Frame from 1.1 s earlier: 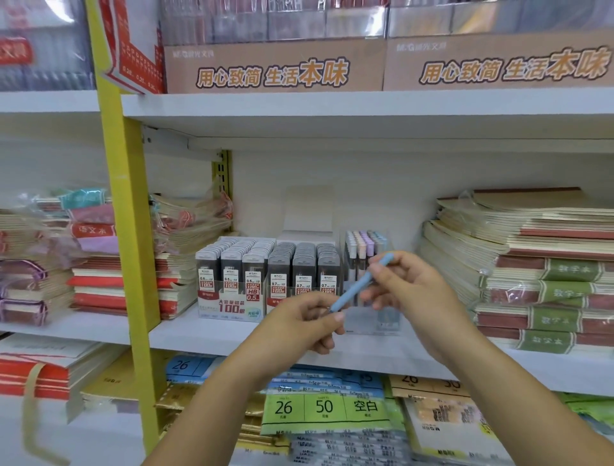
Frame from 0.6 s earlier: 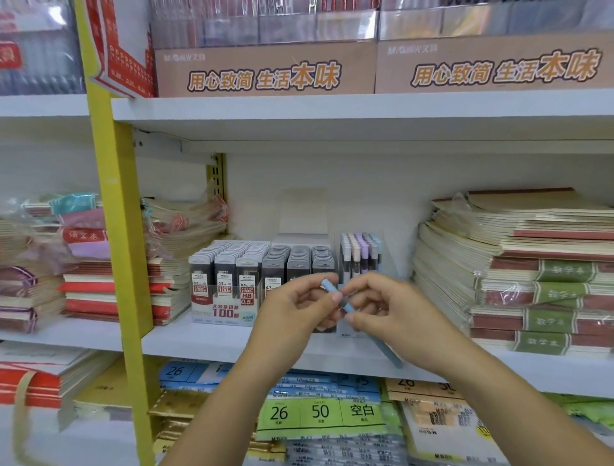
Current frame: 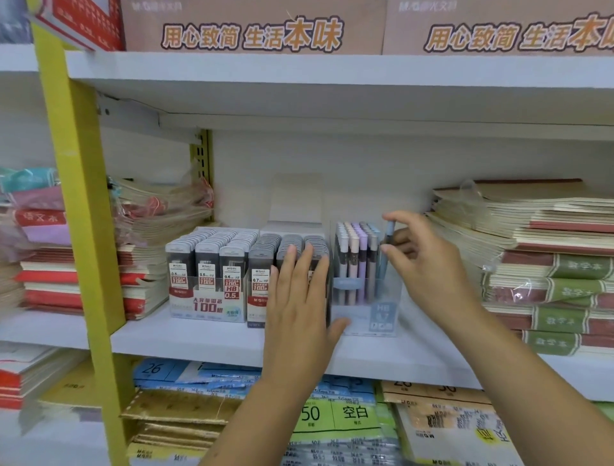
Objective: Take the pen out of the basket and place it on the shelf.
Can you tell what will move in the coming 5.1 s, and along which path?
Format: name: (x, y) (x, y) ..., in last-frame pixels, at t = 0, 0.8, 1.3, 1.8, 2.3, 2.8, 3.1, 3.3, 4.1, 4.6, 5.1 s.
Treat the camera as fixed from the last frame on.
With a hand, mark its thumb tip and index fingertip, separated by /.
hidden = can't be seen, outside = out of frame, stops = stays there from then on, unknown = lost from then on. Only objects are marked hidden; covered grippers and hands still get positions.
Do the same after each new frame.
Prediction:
purple pen: hidden hidden outside outside outside outside (326, 458) (414, 305) (367, 264) hidden hidden
light blue pen: hidden hidden outside outside outside outside (297, 463) (296, 375) (304, 311) (339, 304) (390, 272)
left hand: (348, 318)/(321, 258) (289, 399)/(289, 357) outside outside outside outside outside (293, 370)/(301, 363) (305, 325)/(319, 329) (333, 321)/(348, 312) (362, 351)/(349, 298)
right hand: (382, 246)/(379, 216) (402, 353)/(401, 330) outside outside outside outside (350, 433)/(345, 422) (432, 291)/(431, 285) (362, 250)/(368, 225) (342, 283)/(332, 258) (391, 249)/(385, 234)

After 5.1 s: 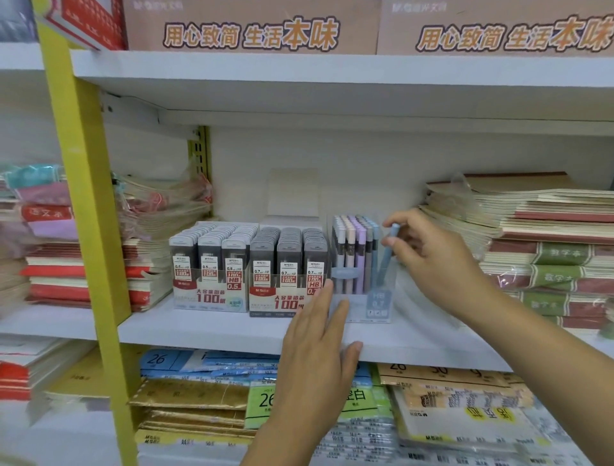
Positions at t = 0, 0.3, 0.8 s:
right hand: (386, 240)/(380, 225) (380, 240)/(376, 224) (372, 251)/(373, 225)

